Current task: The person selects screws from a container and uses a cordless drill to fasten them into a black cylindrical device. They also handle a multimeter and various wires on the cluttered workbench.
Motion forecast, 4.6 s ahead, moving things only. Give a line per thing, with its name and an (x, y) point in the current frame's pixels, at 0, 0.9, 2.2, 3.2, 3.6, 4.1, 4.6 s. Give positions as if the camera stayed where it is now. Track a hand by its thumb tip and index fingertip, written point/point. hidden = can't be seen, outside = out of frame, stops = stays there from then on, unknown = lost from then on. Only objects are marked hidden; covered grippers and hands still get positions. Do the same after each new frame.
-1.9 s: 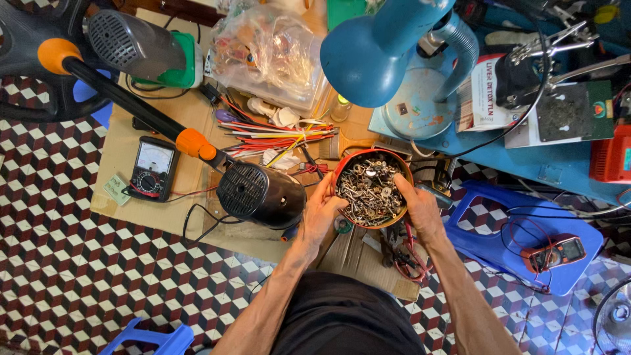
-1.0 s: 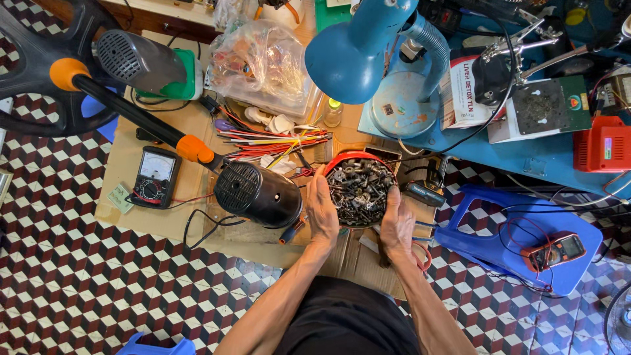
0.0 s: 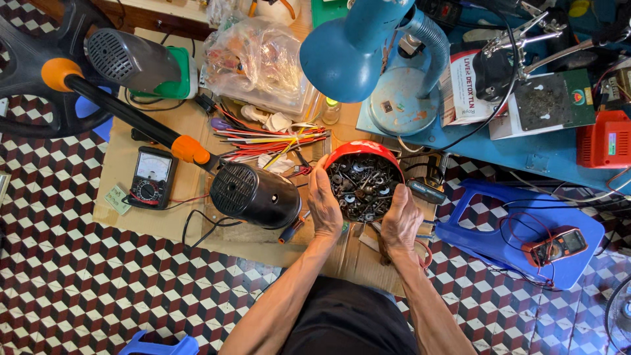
red round container of screws: (362, 181) (354, 197) (355, 193) (359, 196) (364, 202) (366, 227) (360, 287)
small metal screw: hidden hidden hidden hidden hidden (357, 208) (343, 245)
left hand: (317, 173)/(325, 159) (342, 189)/(323, 178) (355, 198)/(317, 170) (351, 183)/(327, 168) (358, 196)/(355, 191) (357, 214)/(355, 209) (335, 245)/(344, 240)
right hand: (403, 189)/(390, 199) (387, 197)/(391, 180) (386, 191)/(380, 212) (388, 204)/(386, 222) (389, 220)/(387, 211) (392, 240)/(386, 261) (386, 297)/(384, 303)

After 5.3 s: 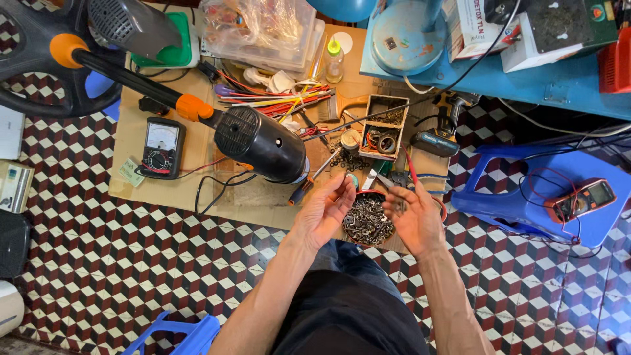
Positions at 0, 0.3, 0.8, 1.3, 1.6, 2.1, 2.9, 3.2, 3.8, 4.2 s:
yellow and black cordless drill: (444, 123) (444, 123) (444, 123) (444, 123) (444, 123) (444, 123) (444, 123) (444, 123) (452, 121) (461, 122)
small metal screw: (346, 176) (344, 148) (344, 89) (343, 74) (344, 71) (337, 60) (330, 63) hidden hidden hidden
left hand: (336, 176)/(342, 177) (335, 151)/(346, 146) (339, 91)/(347, 89) (337, 78)/(342, 74) (336, 73)/(339, 70) (326, 66)/(330, 60) (321, 68)/(325, 63) (333, 155)/(332, 145) (357, 214)/(361, 208) (365, 215)/(363, 218)
right hand: (421, 183)/(393, 188) (399, 135)/(373, 133) (378, 67)/(353, 63) (371, 66)/(364, 69) (367, 58)/(360, 66) (350, 64)/(343, 54) (352, 75)/(354, 51) (388, 191)/(377, 185) (445, 114)/(461, 116) (451, 119)/(452, 120)

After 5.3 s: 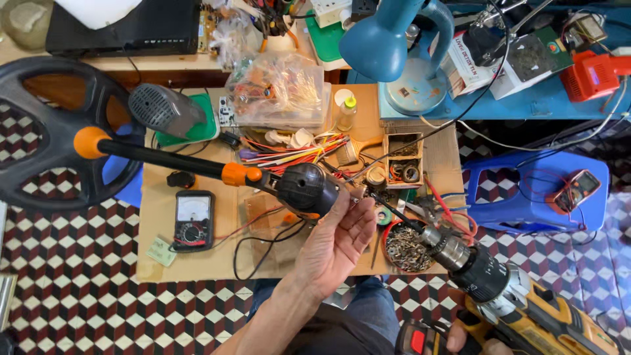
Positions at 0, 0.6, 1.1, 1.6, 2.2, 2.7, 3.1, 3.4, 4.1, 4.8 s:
yellow and black cordless drill: (513, 301) (419, 339) outside (448, 347) (437, 303) (440, 310) (442, 311) (444, 312) (459, 307) (437, 260)
small metal screw: (353, 194) (308, 205) (332, 258) hidden hidden hidden hidden hidden hidden hidden
left hand: (338, 201)/(356, 198) (298, 198)/(308, 209) (326, 254)/(333, 258) (394, 260)/(401, 263) (321, 226)/(325, 159) (320, 225)/(328, 166) (324, 227)/(327, 168) (334, 228)/(330, 170) (342, 229)/(342, 174) (344, 217)/(338, 156)
right hand: (441, 294)/(442, 262) (365, 328)/(381, 302) outside (437, 343)/(430, 326) (432, 302)/(425, 288) (436, 306)/(427, 293) (437, 307)/(428, 293) (437, 307)/(428, 293) (453, 301)/(444, 288) (432, 256)/(424, 249)

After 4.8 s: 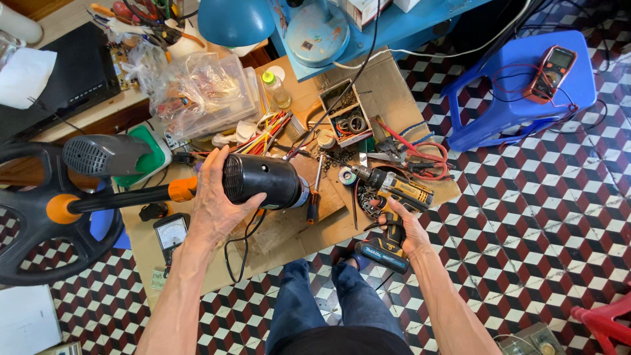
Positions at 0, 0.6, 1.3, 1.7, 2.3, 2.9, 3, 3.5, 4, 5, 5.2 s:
yellow and black cordless drill: (398, 200) (387, 193) (386, 191) (384, 190) (384, 183) (380, 205) stops
left hand: (263, 201)/(225, 146) (261, 205)/(222, 150) (263, 204)/(222, 152) (264, 204)/(223, 153) (210, 188)/(195, 165) (267, 219)/(260, 214) (266, 219)/(258, 213) (279, 211)/(285, 209) (277, 211)/(284, 206) (278, 207)/(286, 201) (282, 208)/(291, 206)
right hand: (391, 199)/(385, 195) (378, 196)/(371, 197) (375, 199)/(383, 197) (377, 197)/(387, 191) (389, 193)/(399, 189) (221, 222)/(195, 162) (223, 221)/(197, 164) (231, 215)/(211, 168) (228, 215)/(205, 169) (230, 209)/(208, 169) (232, 207)/(208, 169)

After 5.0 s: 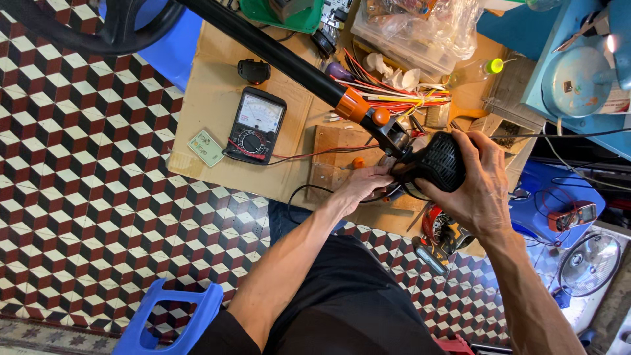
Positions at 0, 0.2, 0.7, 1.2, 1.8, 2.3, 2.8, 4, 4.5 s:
left hand: (393, 179)/(396, 176) (392, 181)/(395, 183) (390, 178)/(392, 177) (391, 171)/(396, 173) (386, 173)/(390, 174) (394, 155)/(396, 138) (432, 210)/(515, 165) (473, 205)/(520, 162) (475, 206)/(519, 156)
right hand: (424, 185)/(457, 132) (424, 183)/(456, 131) (423, 185)/(458, 126) (424, 189)/(457, 131) (421, 183)/(457, 130) (498, 217)/(493, 212) (410, 205)/(403, 193) (455, 190)/(443, 187) (448, 193)/(437, 185)

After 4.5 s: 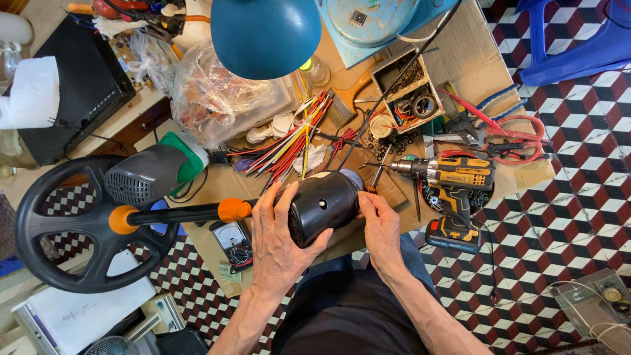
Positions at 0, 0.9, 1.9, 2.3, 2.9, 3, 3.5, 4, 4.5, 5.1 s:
left hand: (328, 233)/(292, 184) (327, 237)/(300, 183) (299, 269)/(281, 214) (276, 277)/(268, 227) (278, 271)/(264, 229) (278, 270)/(261, 227) (280, 269)/(285, 256) (330, 215)/(339, 210) (327, 213)/(339, 215) (316, 223)/(339, 224)
right hand: (363, 197)/(355, 194) (348, 182)/(346, 182) (326, 234)/(325, 227) (343, 244)/(334, 228) (338, 245)/(329, 226) (340, 244)/(330, 226) (287, 300)/(306, 271) (253, 242)/(244, 214) (285, 252)/(254, 207) (218, 243)/(193, 197)

